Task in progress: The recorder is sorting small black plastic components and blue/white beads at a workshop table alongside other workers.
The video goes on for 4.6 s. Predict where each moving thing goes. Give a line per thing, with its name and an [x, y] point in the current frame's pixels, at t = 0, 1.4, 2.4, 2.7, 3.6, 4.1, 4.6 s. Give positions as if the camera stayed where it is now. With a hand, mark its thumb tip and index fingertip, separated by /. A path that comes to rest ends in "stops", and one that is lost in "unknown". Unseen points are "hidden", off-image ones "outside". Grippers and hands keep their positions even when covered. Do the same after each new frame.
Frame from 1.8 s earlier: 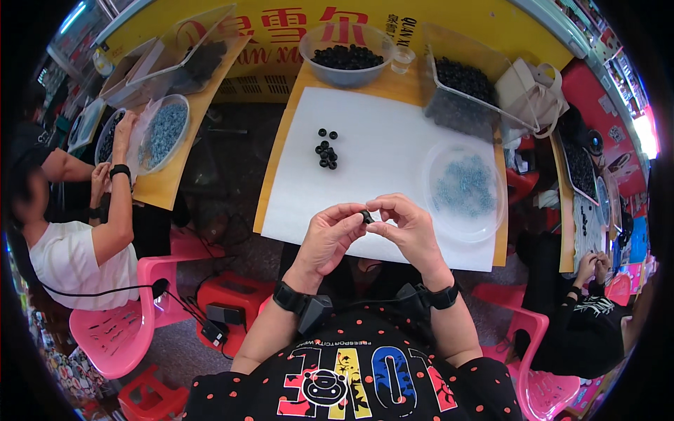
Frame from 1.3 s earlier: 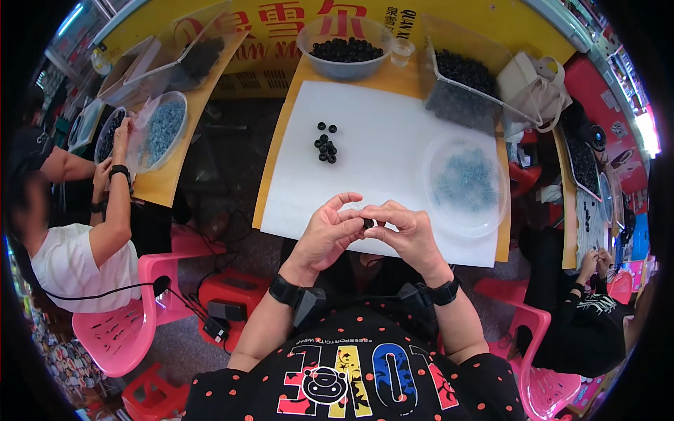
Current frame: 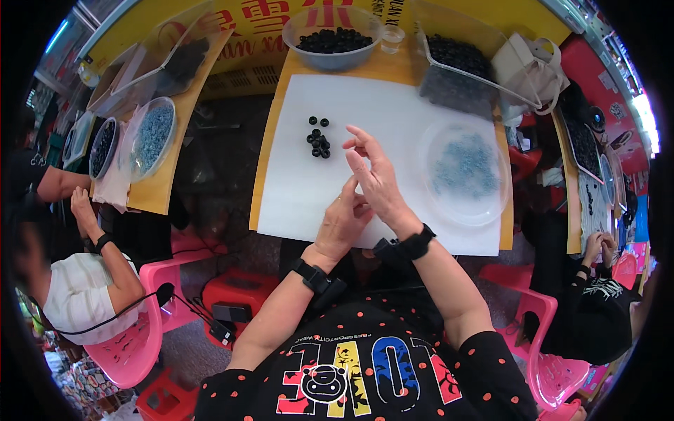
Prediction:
black plastic wheel: [316, 133] [316, 133] [316, 133] [316, 133] [338, 132] [355, 131] [389, 179]
left hand: [370, 209]/[361, 177] [324, 152]/[322, 143] [309, 144]/[307, 140] [304, 152]/[305, 144] [330, 136]/[320, 132] [342, 131]/[355, 122] [377, 182]/[386, 168]
right hand: [350, 156]/[352, 131] [472, 69]/[471, 59] [450, 210]/[450, 200] [423, 223]/[421, 216] [420, 228]/[419, 221] [410, 210]/[409, 195] [400, 194]/[407, 170]

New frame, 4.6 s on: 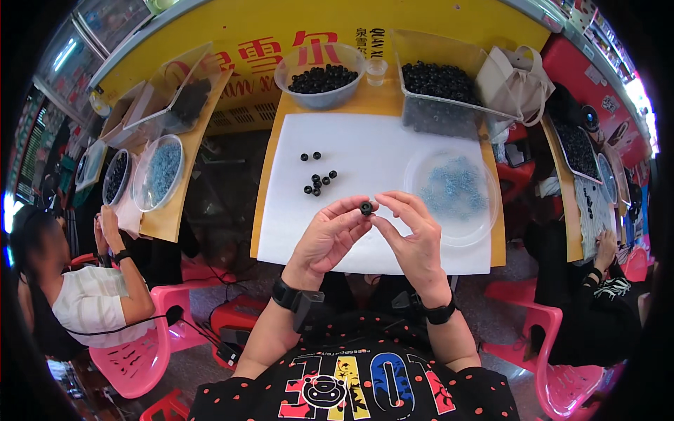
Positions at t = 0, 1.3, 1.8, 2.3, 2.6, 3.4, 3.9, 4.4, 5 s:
black plastic wheel: [366, 207] [359, 212] [365, 223] [336, 218] [332, 222] [334, 225] [350, 225] [369, 225] [368, 235]
small black plastic insert: hidden hidden hidden [382, 228] [363, 233] stops
tiny clear bluish plastic piece: hidden hidden hidden hidden hidden hidden [388, 226] [374, 226] [370, 237]
left hand: [356, 211]/[365, 197] [349, 218]/[350, 208] [355, 225]/[359, 218] [331, 217]/[337, 213] [329, 223]/[334, 214] [330, 226]/[336, 219] [372, 231]/[377, 218] [355, 227]/[365, 216] [358, 240]/[365, 227]
right hand: [376, 221]/[380, 198] [376, 229]/[383, 220] [366, 232]/[368, 222] [386, 233]/[388, 229] [388, 229]/[389, 220] [432, 209]/[430, 205] [395, 229]/[397, 222] [383, 229]/[383, 222] [377, 243]/[378, 235]

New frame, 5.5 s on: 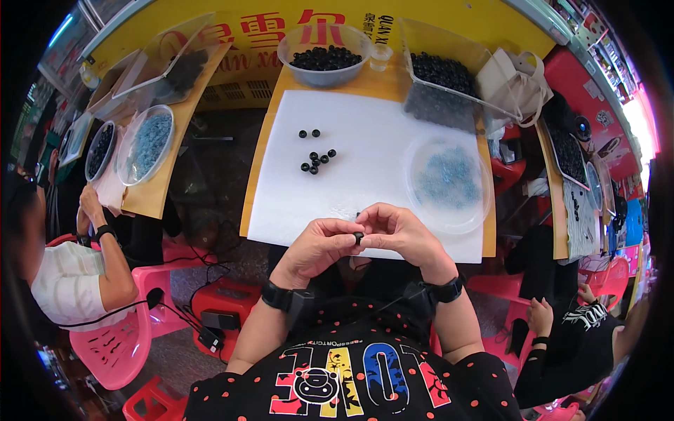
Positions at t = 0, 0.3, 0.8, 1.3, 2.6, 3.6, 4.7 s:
black plastic wheel: [358, 238] [322, 205] [331, 207] [333, 207] [351, 216] [357, 227] [356, 212]
left hand: [348, 235]/[357, 224] [314, 207]/[321, 198] [322, 210]/[328, 200] [323, 211]/[330, 200] [342, 219]/[346, 208] [349, 226]/[355, 204] [355, 220]/[345, 178]
right hand: [364, 233]/[360, 220] [364, 208]/[362, 205] [368, 213]/[368, 208] [369, 217]/[367, 211] [361, 222]/[363, 214] [355, 240]/[350, 218] [356, 197]/[359, 171]

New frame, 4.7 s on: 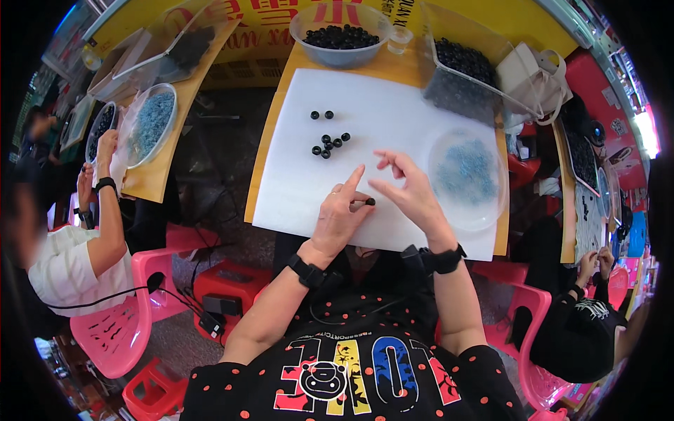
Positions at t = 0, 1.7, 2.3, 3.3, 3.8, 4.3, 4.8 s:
round translucent plastic bowl: [340, 35] [340, 35] [338, 31] [354, 58] [349, 56] [340, 54] [351, 57]
heap of black plastic wheels: [340, 38] [340, 38] [338, 39] [339, 76] [338, 87] [340, 95] [347, 100]
left hand: [368, 209]/[360, 164] [310, 50]/[324, 72] [320, 73]/[321, 57] [314, 98]/[305, 69] [313, 96]/[300, 71] [312, 98]/[299, 74] [322, 106]/[309, 81]
right hand: [372, 186]/[375, 158] [502, 78]/[520, 50] [425, 131]/[422, 117] [347, 85]/[358, 73] [347, 110]/[351, 95] [391, 101]/[389, 101] [380, 102]/[380, 106]

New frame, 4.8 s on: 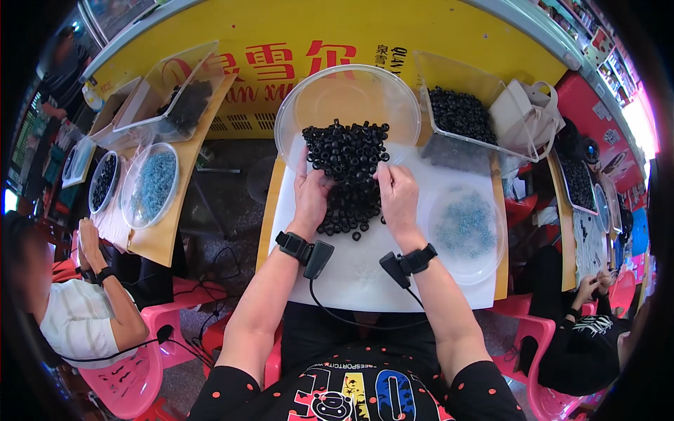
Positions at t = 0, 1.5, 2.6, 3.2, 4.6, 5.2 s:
round translucent plastic bowl: [348, 123] [338, 121] [327, 122] [328, 122] [345, 125] [336, 124]
heap of black plastic wheels: [347, 168] [347, 186] [346, 187] [349, 187] [361, 206] [351, 211]
left hand: [322, 173]/[308, 146] [311, 169]/[290, 146] [311, 170]/[288, 148] [312, 170]/[289, 147] [311, 179]/[297, 152] [305, 177]/[285, 152]
right hand: [378, 169]/[378, 171] [389, 155]/[395, 146] [388, 133]/[387, 134] [381, 153]/[374, 151] [321, 174]/[324, 172] [337, 170]/[336, 169]

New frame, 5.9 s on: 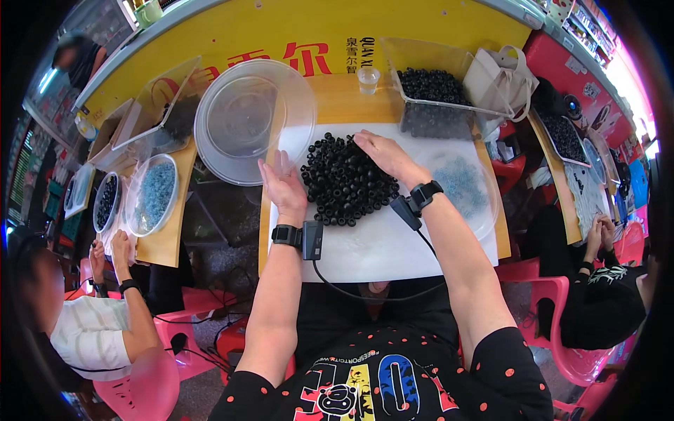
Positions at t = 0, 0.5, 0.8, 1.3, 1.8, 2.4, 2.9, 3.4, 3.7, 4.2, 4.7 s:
round translucent plastic bowl: [255, 122] [272, 112] [292, 85] [308, 71] [319, 95] stops
black plastic wheel: hidden hidden hidden [405, 203] [405, 203] [406, 201] [383, 248] [373, 253] stops
left hand: [264, 165]/[260, 159] [266, 161]/[265, 151] [272, 165]/[275, 150] [290, 205]/[293, 194] [287, 206]/[293, 198] [303, 217]/[312, 212] [372, 245]/[373, 240] [368, 255]/[370, 246] stops
right hand: [359, 139]/[358, 140] [347, 141]/[349, 129] [352, 111]/[351, 99] [351, 80]/[345, 90] [367, 120]/[369, 129] [411, 201]/[411, 199] [384, 254]/[381, 244] [462, 216]/[462, 212] [444, 218]/[442, 217] [434, 212]/[432, 209] [430, 209]/[427, 203]

